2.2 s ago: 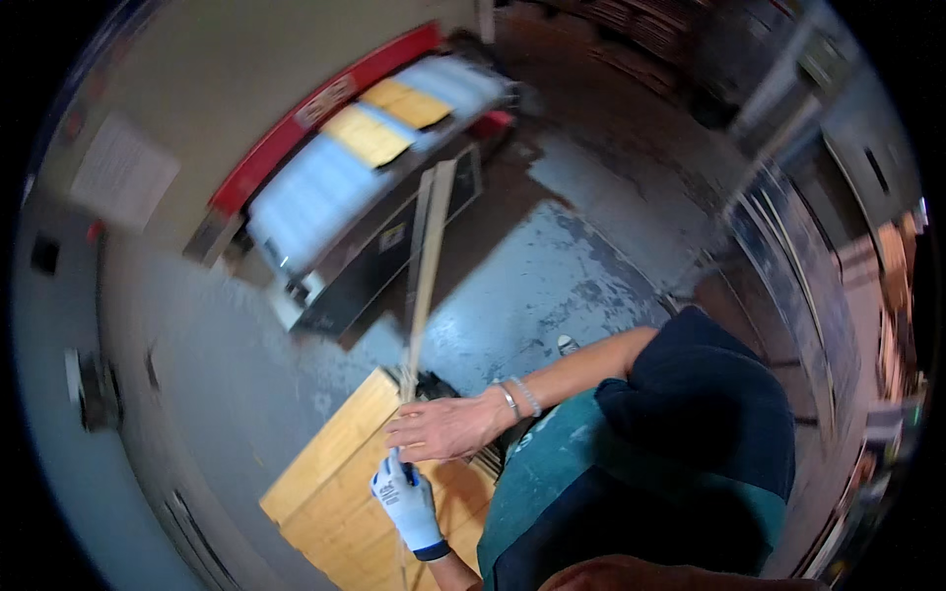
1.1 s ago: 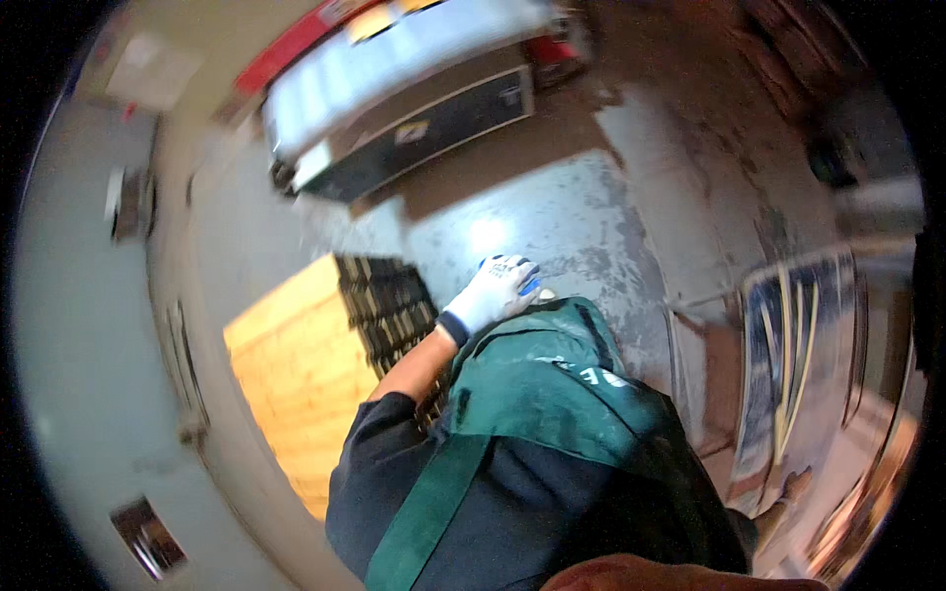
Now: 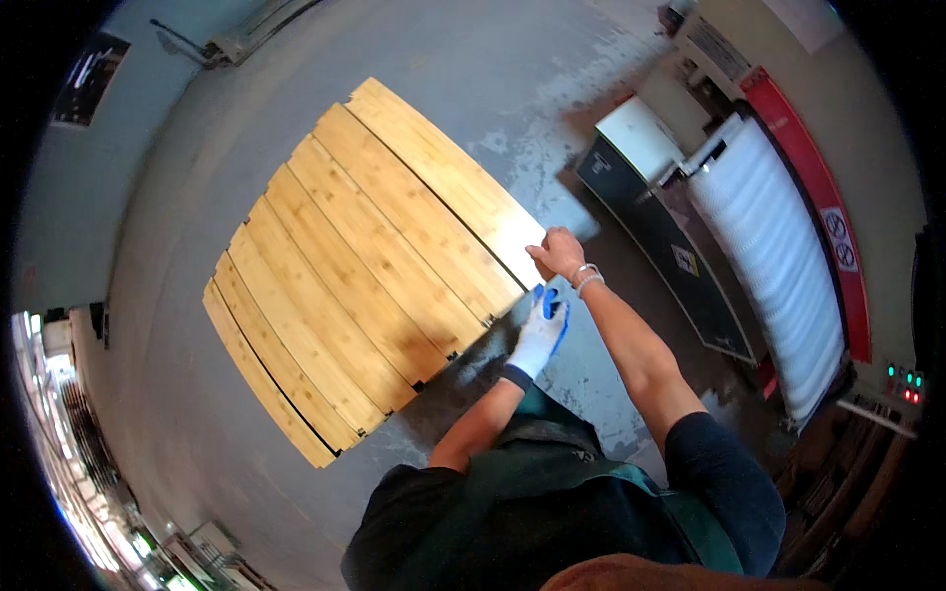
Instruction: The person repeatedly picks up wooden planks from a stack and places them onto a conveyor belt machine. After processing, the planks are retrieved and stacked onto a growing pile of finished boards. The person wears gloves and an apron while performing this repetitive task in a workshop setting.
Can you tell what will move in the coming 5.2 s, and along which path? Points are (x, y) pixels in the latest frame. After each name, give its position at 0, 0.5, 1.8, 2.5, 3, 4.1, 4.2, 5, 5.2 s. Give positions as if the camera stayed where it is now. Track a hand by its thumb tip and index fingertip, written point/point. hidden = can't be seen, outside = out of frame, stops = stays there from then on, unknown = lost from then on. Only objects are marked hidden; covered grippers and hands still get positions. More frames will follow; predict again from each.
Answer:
light wooden plank: (451, 177) (496, 208) (754, 399) (768, 361) (766, 343) (811, 287) stops
light wooden plank: hidden hidden (717, 364) (733, 304) (728, 282) (787, 236) stops
light wooden plank: hidden (481, 195) (481, 195) (481, 195) (481, 195) (480, 184) (485, 189) (740, 370) (769, 434)
left hand: (563, 304)/(550, 292) (507, 286)/(537, 281) (630, 397)/(610, 419) (654, 334)/(635, 354) (669, 303)/(668, 322) (543, 305)/(562, 313) (539, 306)/(560, 315) (657, 346)/(673, 341) (701, 404)/(706, 396)
right hand: (528, 249)/(548, 249) (572, 291)/(579, 286) (681, 468)/(677, 453) (700, 423)/(696, 409) (736, 406)/(723, 385) (564, 250)/(575, 249) (571, 256)/(580, 253) (645, 470)/(663, 451) (656, 487)/(667, 472)

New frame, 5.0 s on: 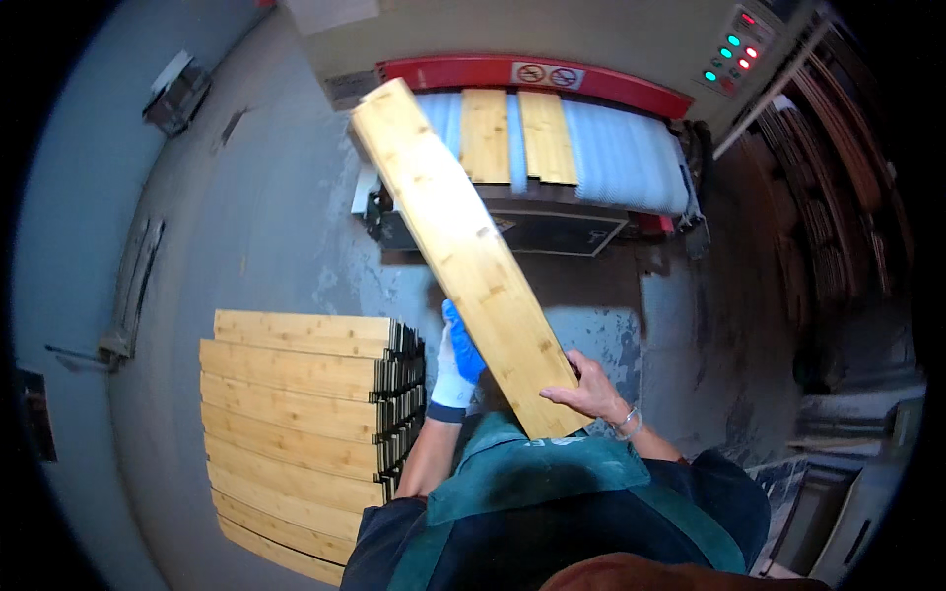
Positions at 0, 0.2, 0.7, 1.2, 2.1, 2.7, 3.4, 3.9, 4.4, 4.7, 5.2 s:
light wooden plank: (473, 259) (578, 259) (620, 281) (666, 287) (655, 248) (632, 218) (613, 160) stops
light wooden plank: hidden (530, 251) (573, 272) (598, 275) (582, 241) (578, 217) (536, 171) stops
light wooden plank: (303, 327) (303, 327) (303, 327) (303, 327) (303, 327) (303, 327) (303, 327) (290, 333) (309, 330) (360, 344) (495, 285)
left hand: (449, 308)/(471, 291) (530, 305)/(540, 296) (548, 409)/(549, 366) (546, 369)/(544, 392) (539, 329)/(547, 334) (553, 291)/(555, 284) (437, 352)/(427, 343) (401, 343)/(409, 341) (396, 364)/(423, 350) (414, 371)/(427, 349) (468, 343)/(489, 327)
right hand: (543, 392)/(555, 365) (575, 395)/(582, 375) (592, 375)/(582, 369) (644, 377)/(634, 370) (645, 329)/(632, 325) (660, 302)/(647, 293) (556, 314)/(548, 322) (372, 324)/(387, 314) (419, 326)/(422, 316) (484, 376)/(492, 353) (552, 404)/(556, 380)

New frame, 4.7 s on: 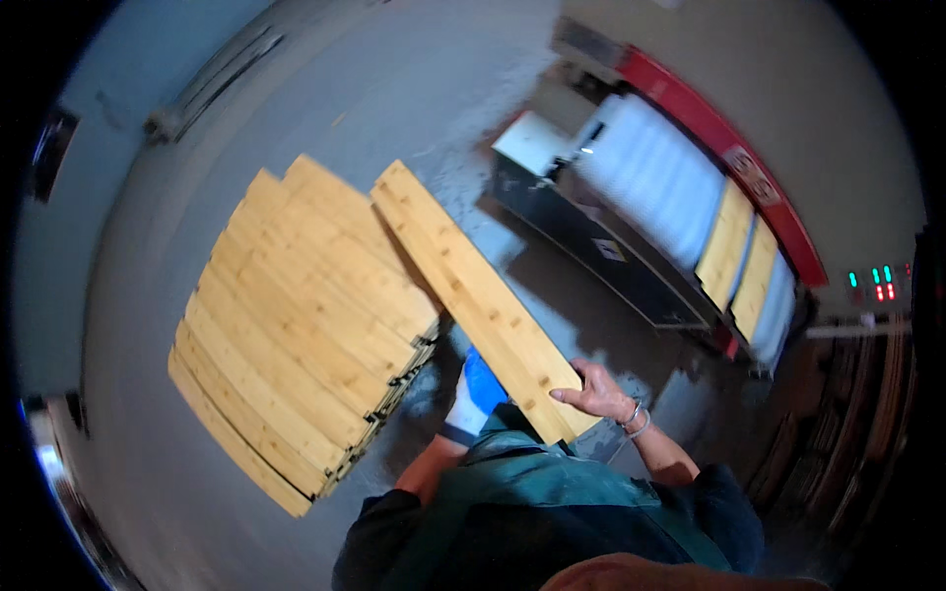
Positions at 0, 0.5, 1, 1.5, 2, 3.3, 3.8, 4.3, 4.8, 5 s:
light wooden plank: (476, 303) (650, 342) (647, 384) (669, 432) (690, 379) (688, 282) (687, 259) stops
light wooden plank: hidden hidden (611, 347) (601, 340) (617, 306) (639, 233) stops
light wooden plank: (340, 201) (340, 201) (340, 201) (340, 201) (340, 201) (340, 201) (340, 201) (394, 234) (441, 273) (481, 310)
left hand: (479, 341)/(501, 328) (560, 356)/(580, 351) (517, 455)/(536, 413) (513, 399)/(519, 405) (534, 363)/(519, 380) (497, 320)/(505, 319) (476, 314)/(470, 313) (489, 315)/(493, 314) (452, 333)/(478, 335) (450, 319)/(478, 308)
right hand: (555, 393)/(566, 373) (596, 451)/(606, 431) (565, 445)/(563, 433) (595, 465)/(592, 454) (618, 419)/(609, 408) (680, 355)/(660, 340) (477, 280)/(485, 279) (464, 277)/(481, 275) (520, 327)/(525, 324) (548, 376)/(558, 370)

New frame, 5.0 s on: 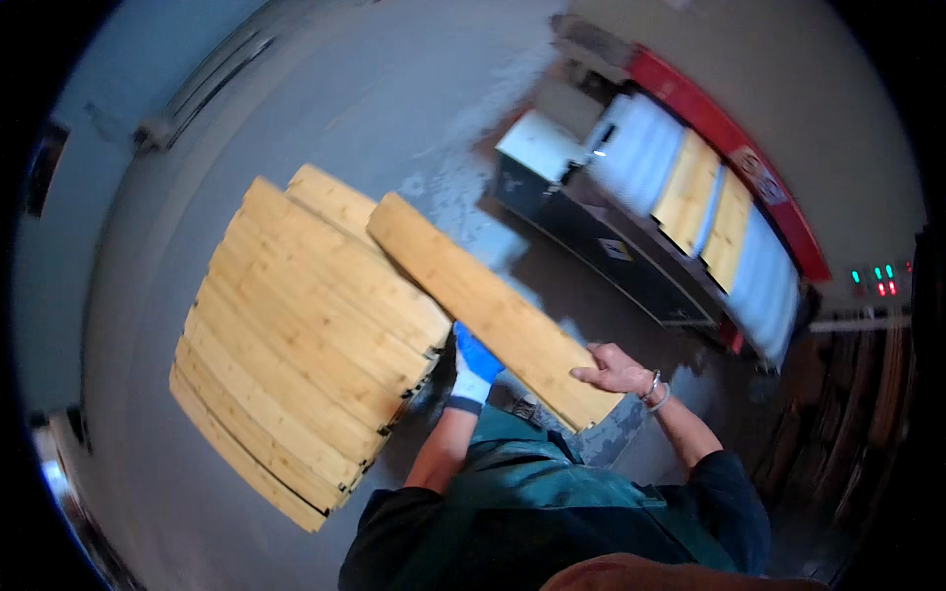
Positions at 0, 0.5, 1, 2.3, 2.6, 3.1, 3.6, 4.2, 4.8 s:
light wooden plank: (495, 310) (644, 314) (735, 382) (758, 356) (751, 336) (745, 305) (751, 254) stops
light wooden plank: hidden (585, 306) (671, 322) (696, 302) (697, 288) (693, 267) (741, 188) stops
light wooden plank: (331, 198) (331, 198) (331, 198) (331, 198) (331, 198) (331, 198) (331, 198) (366, 209) (384, 189)
left hand: (464, 321)/(494, 308) (568, 314)/(583, 303) (664, 370)/(664, 369) (646, 354)/(636, 372) (658, 334)/(645, 352) (660, 299)/(662, 311) (502, 319)/(498, 320) (496, 307)/(495, 307) (466, 305)/(497, 295)
right hand: (574, 374)/(582, 367) (620, 451)/(625, 423) (646, 460)/(643, 446) (701, 418)/(690, 409) (706, 397)/(696, 389) (734, 380)/(720, 373) (569, 323)/(565, 327) (461, 272)/(481, 264) (540, 295)/(539, 294)

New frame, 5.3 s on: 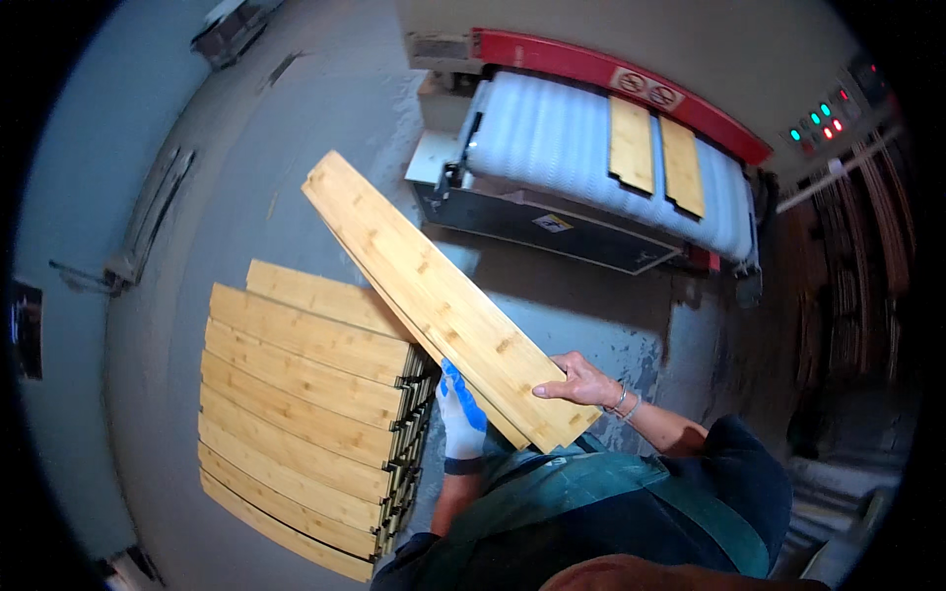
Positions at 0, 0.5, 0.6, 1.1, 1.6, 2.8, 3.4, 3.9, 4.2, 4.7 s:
light wooden plank: (451, 295) (664, 305) (678, 315) (669, 312) (651, 285) (623, 226) (608, 173) stops
light wooden plank: (429, 315) (541, 287) (553, 293) (568, 289) (553, 261) (564, 214) (581, 108) stops
light wooden plank: (318, 294) (318, 294) (318, 294) (318, 294) (318, 294) (318, 294) (318, 294) (329, 295) (344, 287) (395, 306)
light wooden plank: hidden hidden hidden hidden hidden hidden hidden hidden (370, 311) (416, 325)
left hand: (457, 370)/(459, 352) (515, 354)/(512, 374) (519, 357)/(512, 379) (520, 347)/(511, 373) (512, 309)/(512, 332) (486, 263)/(514, 264) (443, 331)/(445, 331) (452, 319)/(453, 320) (452, 352)/(473, 350) (445, 354)/(463, 334)
right hand: (537, 392)/(534, 377) (648, 415)/(642, 400) (653, 420)/(646, 407) (635, 424)/(626, 411) (627, 380)/(611, 377) (669, 303)/(646, 293) (438, 300)/(449, 297) (411, 304)/(428, 298) (441, 293)/(448, 287) (518, 367)/(530, 347)

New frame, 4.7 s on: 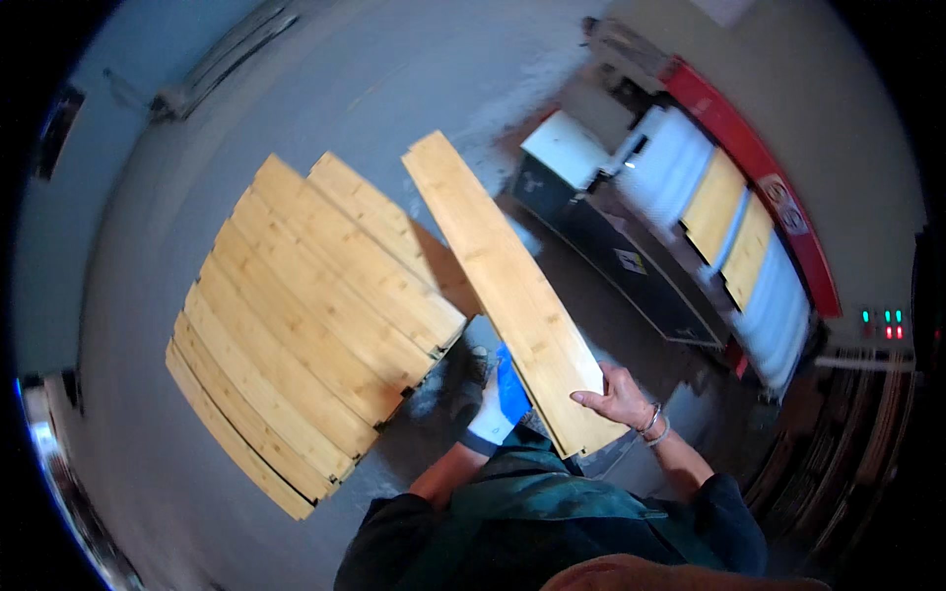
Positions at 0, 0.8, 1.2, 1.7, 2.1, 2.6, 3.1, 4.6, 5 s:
light wooden plank: (510, 295) (747, 442) (741, 462) (739, 435) (748, 413) (750, 378) (751, 354) (776, 302) (776, 302)
light wooden plank: (489, 307) (709, 400) (709, 412) (707, 386) (710, 361) (704, 328) (717, 317) (752, 261) (752, 261)
pair of light wooden planks: (381, 222) (381, 222) (381, 222) (381, 222) (381, 222) (381, 222) (381, 222) (478, 288) (518, 291)
left hand: (505, 350)/(527, 336) (651, 412)/(636, 425) (645, 418)/(627, 429) (656, 391)/(640, 404) (676, 367)/(663, 379) (689, 339)/(674, 346) (651, 311)/(664, 329) (479, 324)/(509, 318) (518, 347)/(546, 339)
right hand: (575, 399)/(587, 382) (662, 498)/(669, 481) (661, 511)/(663, 497) (676, 481)/(667, 471) (693, 458)/(681, 449) (705, 433)/(694, 424) (729, 439)/(712, 417) (555, 352)/(565, 343) (595, 432)/(607, 412)

